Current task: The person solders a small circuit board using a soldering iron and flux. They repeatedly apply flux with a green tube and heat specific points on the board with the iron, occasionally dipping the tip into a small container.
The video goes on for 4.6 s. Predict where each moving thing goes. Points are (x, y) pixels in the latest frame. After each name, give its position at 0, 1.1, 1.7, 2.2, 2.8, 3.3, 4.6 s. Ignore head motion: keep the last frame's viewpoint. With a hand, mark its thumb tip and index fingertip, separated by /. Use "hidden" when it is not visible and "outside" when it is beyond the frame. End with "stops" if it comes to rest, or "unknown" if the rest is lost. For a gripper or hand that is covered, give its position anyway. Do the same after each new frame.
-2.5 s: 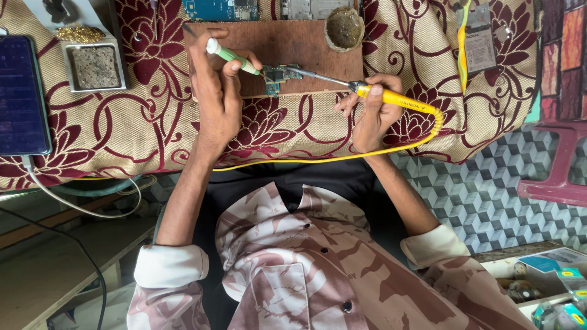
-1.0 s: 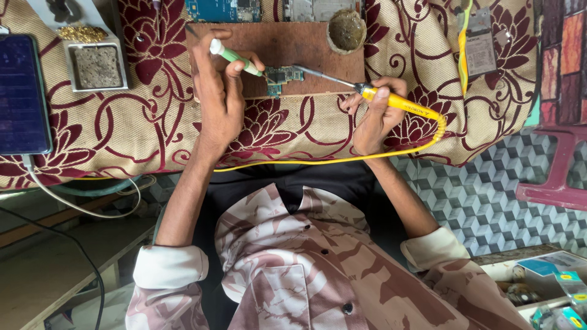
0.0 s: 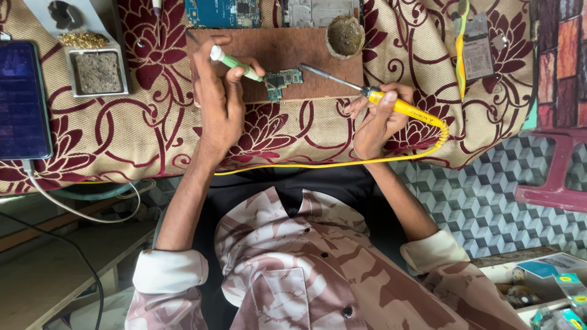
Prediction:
yellow soldering iron: (375, 96) (377, 99) (403, 78) (387, 84) (422, 82) (411, 60) (398, 36)
right hand: (391, 95)/(381, 90) (392, 100)/(386, 94) (407, 84)/(412, 72) (395, 87)/(396, 76) (438, 80)/(431, 76) (421, 56)/(417, 56) (406, 25)/(401, 32)

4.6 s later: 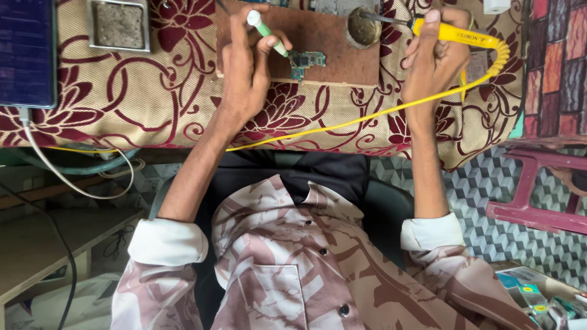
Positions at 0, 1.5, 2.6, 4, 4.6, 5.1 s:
yellow soldering iron: (422, 27) (441, 60) (389, 89) (387, 63) (406, 76) (389, 79)
left hand: (269, 32)/(264, 8) (267, 34)/(258, 6) (256, 38)/(260, 7) (268, 30)/(263, 5) (253, 28)/(246, 2) (260, 29)/(251, 11)
right hand: (432, 16)/(424, 24) (466, 59)/(448, 56) (407, 84)/(393, 80) (396, 47)/(391, 62) (430, 68)/(414, 73) (406, 74)/(394, 80)

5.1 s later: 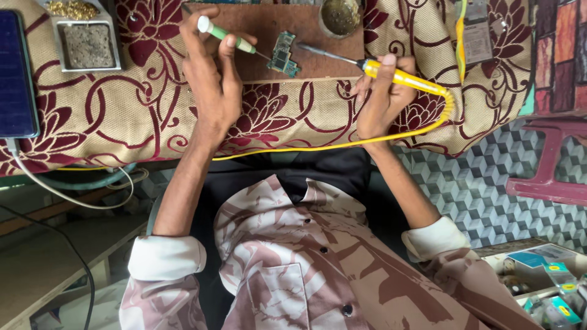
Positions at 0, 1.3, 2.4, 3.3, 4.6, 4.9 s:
yellow soldering iron: (372, 68) (380, 89) (378, 82) (370, 93) (378, 90) (376, 89)
green screwdriver with white cap: (229, 38) (236, 39) (236, 38) (228, 34) (234, 49) (233, 47)
left hand: (225, 31)/(212, 13) (229, 35)/(222, 23) (232, 34)/(221, 16) (220, 38)/(214, 8) (228, 40)/(220, 15) (226, 41)/(216, 16)
right hand: (389, 60)/(378, 68) (400, 84)/(385, 86) (386, 95)/(390, 78) (366, 104)/(379, 89) (395, 82)/(382, 82) (393, 82)/(382, 83)

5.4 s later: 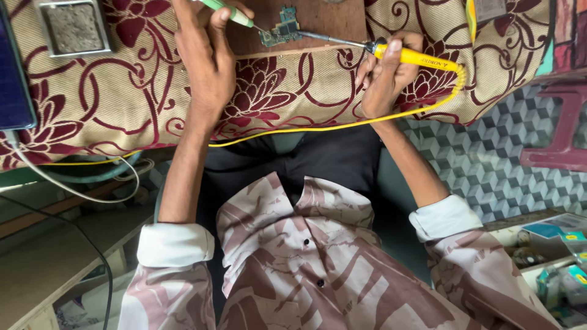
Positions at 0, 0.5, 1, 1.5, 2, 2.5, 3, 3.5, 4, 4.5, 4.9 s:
right hand: (399, 44)/(386, 46) (414, 45)/(398, 40) (405, 41)/(388, 43) (404, 38)/(389, 42) (404, 43)/(389, 46) (395, 44)/(384, 47) (395, 47)/(383, 47) (397, 46)/(384, 45) (393, 47)/(381, 45) (392, 47)/(380, 48) (384, 52)/(382, 56)

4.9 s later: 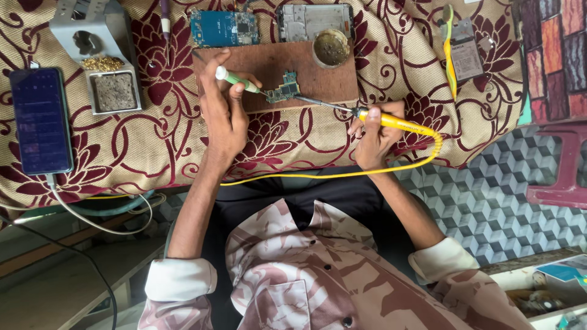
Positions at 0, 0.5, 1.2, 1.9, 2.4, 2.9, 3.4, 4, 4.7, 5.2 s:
yellow soldering iron: (364, 115) (350, 97) (411, 76) (385, 61) (392, 78) (371, 109) (354, 102) (354, 101) (353, 114) (355, 107)
green screwdriver with white cap: (238, 82) (237, 79) (234, 78) (236, 78) (234, 76) (232, 74) (243, 77) (237, 74) (228, 75) (232, 78)
left hand: (235, 77)/(225, 49) (235, 76)/(222, 51) (231, 75)/(220, 49) (232, 75)/(222, 49) (229, 75)/(219, 49) (226, 73)/(218, 56) (234, 77)/(229, 69) (231, 74)/(225, 66) (225, 75)/(213, 68) (230, 72)/(218, 70)
right hand: (374, 110)/(373, 112) (352, 86)/(362, 99) (423, 66)/(423, 75) (393, 55)/(395, 65) (407, 72)/(402, 76) (387, 100)/(382, 106) (366, 102)/(363, 98) (356, 109)/(361, 94) (361, 120)/(362, 108) (363, 107)/(361, 102)

